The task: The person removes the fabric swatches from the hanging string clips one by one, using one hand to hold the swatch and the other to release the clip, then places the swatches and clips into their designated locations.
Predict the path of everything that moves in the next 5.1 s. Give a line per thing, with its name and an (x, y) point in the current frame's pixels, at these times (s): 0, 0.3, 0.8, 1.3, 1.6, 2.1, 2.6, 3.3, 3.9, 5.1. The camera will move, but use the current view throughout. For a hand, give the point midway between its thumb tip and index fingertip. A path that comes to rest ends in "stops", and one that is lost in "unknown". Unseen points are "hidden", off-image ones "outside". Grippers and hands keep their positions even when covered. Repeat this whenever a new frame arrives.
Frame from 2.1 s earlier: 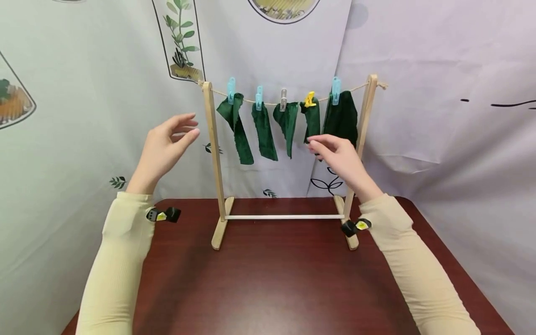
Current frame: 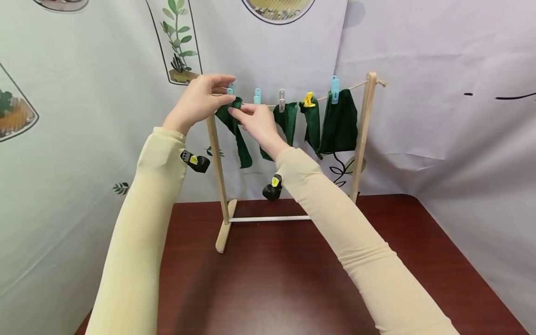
light blue clothespin: (231, 91) (230, 93) (230, 93) (226, 85) (219, 78) (194, 91) (176, 128) (159, 166) (177, 199) (195, 226)
dark green fabric swatch: (236, 130) (236, 131) (235, 130) (236, 129) (250, 145) (280, 159) (337, 169) (396, 184) (398, 211) (389, 229)
left hand: (230, 83) (230, 84) (229, 83) (224, 73) (216, 64) (189, 77) (170, 116) (153, 156) (173, 189) (192, 221)
right hand: (226, 108) (231, 104) (231, 103) (234, 106) (239, 113) (275, 125) (337, 137) (404, 153) (407, 183) (390, 210)

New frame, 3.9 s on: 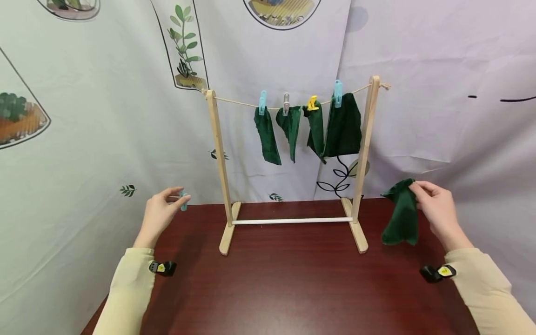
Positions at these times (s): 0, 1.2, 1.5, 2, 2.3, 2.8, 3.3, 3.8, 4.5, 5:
light blue clothespin: (183, 201) (200, 228) (203, 232) (206, 235) (207, 236) stops
dark green fabric swatch: (402, 213) (391, 231) (391, 234) (391, 237) (389, 236) (386, 236) (378, 237) (374, 239) (372, 241) (374, 248)
left hand: (179, 191) (197, 222) (200, 226) (202, 231) (203, 232) (203, 232) (205, 232) (208, 233) (209, 233) (202, 219)
right hand: (411, 185) (395, 212) (390, 214) (385, 218) (385, 223) (391, 230) (379, 229) (371, 228) (368, 229) (370, 210)

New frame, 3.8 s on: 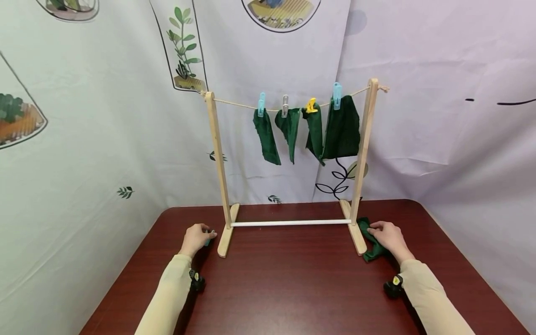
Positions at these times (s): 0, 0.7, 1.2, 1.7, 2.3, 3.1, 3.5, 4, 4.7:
dark green fabric swatch: (373, 241) (371, 243) (374, 253) stops
left hand: (206, 235) (207, 235) (200, 221) (193, 189) (200, 161) (228, 114) (250, 103) (259, 96) (260, 96)
right hand: (370, 230) (367, 231) (368, 212) (365, 183) (344, 165) (292, 140) (280, 135) (271, 130) (264, 119)

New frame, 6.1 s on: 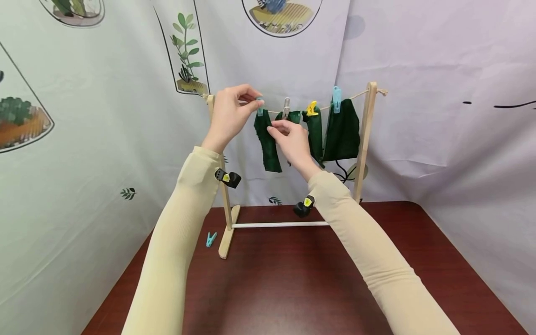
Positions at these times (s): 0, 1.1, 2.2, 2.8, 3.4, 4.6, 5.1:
light blue clothespin: (260, 106) (243, 119) (181, 154) (174, 189) (178, 219) (188, 236) (191, 233)
narrow dark green fabric swatch: (267, 141) (295, 163) (359, 175) (393, 190) (403, 210) (406, 237) (405, 239)
left hand: (258, 95) (240, 110) (177, 149) (169, 187) (174, 217) (182, 238) (185, 235)
right hand: (265, 123) (294, 147) (364, 160) (400, 176) (410, 199) (407, 224) (403, 225)

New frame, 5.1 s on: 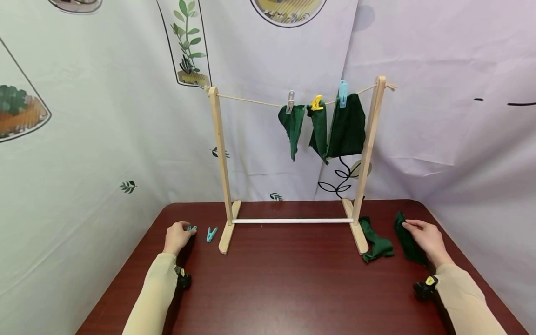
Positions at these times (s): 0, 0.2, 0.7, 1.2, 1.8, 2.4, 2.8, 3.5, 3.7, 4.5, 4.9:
left hand: (185, 230) (186, 229) (186, 226) (185, 226) (178, 234) (176, 214) (180, 190) (206, 162) (217, 154) (256, 113) (273, 99)
right hand: (406, 225) (404, 225) (404, 226) (404, 227) (414, 235) (423, 222) (425, 191) (411, 164) (401, 156) (341, 133) (317, 127)

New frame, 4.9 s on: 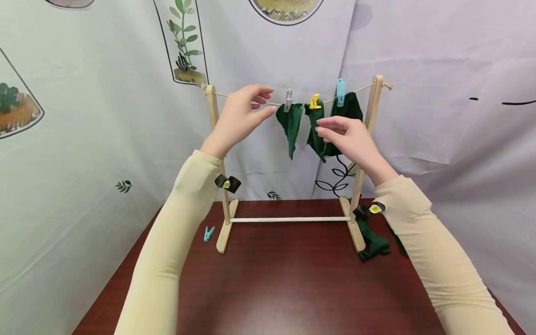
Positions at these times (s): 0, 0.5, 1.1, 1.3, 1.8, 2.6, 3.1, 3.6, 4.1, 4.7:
clear plastic clothespin: (288, 100) (288, 100) (288, 98) (288, 96) (288, 98) (289, 99) (287, 95) (278, 101) (273, 105) (246, 113)
tapered dark green fabric swatch: (291, 124) (291, 124) (290, 127) (290, 125) (291, 125) (293, 127) (296, 131) (303, 158) (311, 166) (331, 169)
left hand: (271, 97) (283, 90) (289, 95) (290, 93) (291, 93) (293, 96) (290, 91) (281, 101) (276, 105) (248, 111)
right hand: (315, 125) (303, 122) (294, 120) (294, 117) (295, 113) (298, 114) (297, 116) (301, 140) (312, 150) (333, 151)

